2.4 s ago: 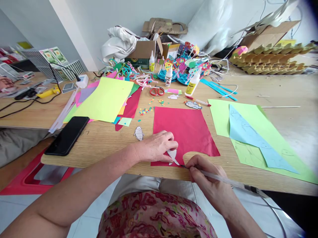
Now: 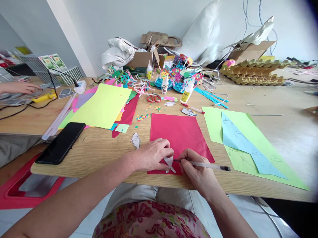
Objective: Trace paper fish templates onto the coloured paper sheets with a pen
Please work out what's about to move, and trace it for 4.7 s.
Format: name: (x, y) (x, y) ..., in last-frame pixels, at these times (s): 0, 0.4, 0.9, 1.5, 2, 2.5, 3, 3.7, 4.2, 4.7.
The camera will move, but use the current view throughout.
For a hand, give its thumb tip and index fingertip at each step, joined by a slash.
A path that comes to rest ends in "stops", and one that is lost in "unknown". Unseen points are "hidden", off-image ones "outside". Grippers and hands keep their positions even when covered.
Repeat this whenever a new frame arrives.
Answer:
clear pen with black tip: (203, 165) (201, 160) (200, 157) (199, 156) (197, 155) (197, 156) (199, 158) (197, 156) (194, 153) (189, 147)
right hand: (183, 161)/(182, 165) (183, 158)/(182, 161) (183, 156)/(181, 159) (183, 155)/(181, 158) (182, 154)/(180, 156) (182, 155)/(181, 157) (182, 154)/(180, 158) (181, 153)/(179, 156) (179, 150)/(177, 153) (176, 146)/(174, 148)

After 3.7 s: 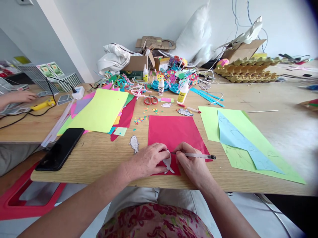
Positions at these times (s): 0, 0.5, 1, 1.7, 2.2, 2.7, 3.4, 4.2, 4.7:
clear pen with black tip: (194, 155) (191, 152) (186, 147) (186, 145) (187, 145) (188, 145) (185, 147) stops
right hand: (178, 153)/(176, 156) (177, 150)/(175, 153) (173, 146)/(172, 149) (172, 145)/(171, 148) (172, 145)/(171, 147) (172, 145)/(171, 148) (170, 146)/(170, 149) (170, 148)/(169, 150) (169, 150)/(168, 153)

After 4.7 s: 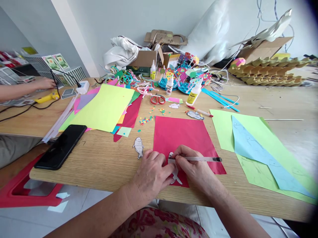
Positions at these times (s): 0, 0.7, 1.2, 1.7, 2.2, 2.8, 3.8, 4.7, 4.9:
clear pen with black tip: (196, 159) (200, 157) (214, 186) (209, 197) (211, 197) (210, 201) (224, 196) (200, 174) (199, 175)
white paper fish template: (173, 167) (173, 166) (173, 166) (173, 167) (174, 166) (149, 133) (168, 152) hidden hidden
left hand: (173, 178)/(172, 169) (173, 178)/(172, 169) (173, 178)/(172, 169) (167, 161)/(177, 152) (169, 159)/(174, 157) (145, 127)/(150, 126) (165, 143)/(173, 148) (163, 156)/(162, 157) (164, 156)/(162, 157)
right hand: (178, 158)/(176, 161) (181, 158)/(179, 160) (191, 165)/(185, 165) (192, 177)/(187, 169) (193, 176)/(187, 168) (192, 180)/(186, 171) (198, 171)/(191, 166) (179, 166)/(175, 167) (179, 165)/(175, 167)

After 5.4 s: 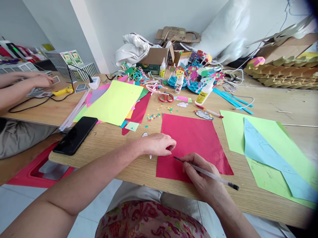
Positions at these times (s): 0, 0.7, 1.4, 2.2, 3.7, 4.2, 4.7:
clear pen with black tip: (206, 173) (209, 174) (214, 174) (250, 217) hidden hidden (197, 168)
left hand: (169, 152)/(168, 152) (169, 152)/(168, 153) (169, 152)/(168, 152) (164, 139)/(166, 141) (167, 131)/(167, 133) (171, 128)/(170, 130) (151, 130)/(155, 131)
right hand: (184, 162)/(181, 164) (185, 164)/(182, 168) (189, 165)/(185, 169) (225, 191)/(220, 185) unknown

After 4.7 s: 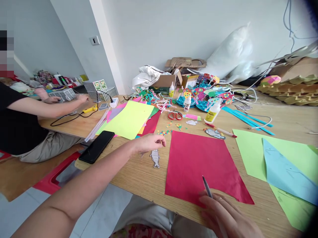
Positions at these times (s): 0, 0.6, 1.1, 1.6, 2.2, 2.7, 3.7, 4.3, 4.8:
clear pen with black tip: (208, 189) (200, 188) (244, 203) (259, 194) (275, 184) (266, 183) (278, 205) (267, 208) (265, 206)
red paper sheet with curved notch: (201, 165) (201, 163) (206, 165) (234, 184) (205, 179) (205, 176) (193, 164) stops
left hand: (161, 146)/(164, 147) (164, 158)/(170, 160) (168, 157)/(181, 153) (181, 145)/(180, 148) (177, 188)/(182, 191) (184, 199)/(189, 201) (206, 185)/(207, 188) (209, 188)/(214, 188) (209, 188)/(214, 188)
right hand: (209, 212)/(199, 199) (216, 204)/(197, 203) (234, 214)/(218, 202) unknown

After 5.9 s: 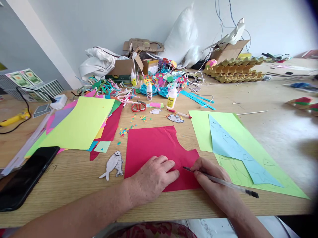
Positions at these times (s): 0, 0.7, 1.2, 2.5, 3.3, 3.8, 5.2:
clear pen with black tip: (220, 181) (211, 177) (218, 180) (220, 180) (217, 180) (214, 180) (214, 181)
right hand: (197, 172)/(196, 176) (191, 166)/(188, 168) (196, 170)/(195, 174) (197, 171)/(196, 175) (194, 169)/(192, 173) stops

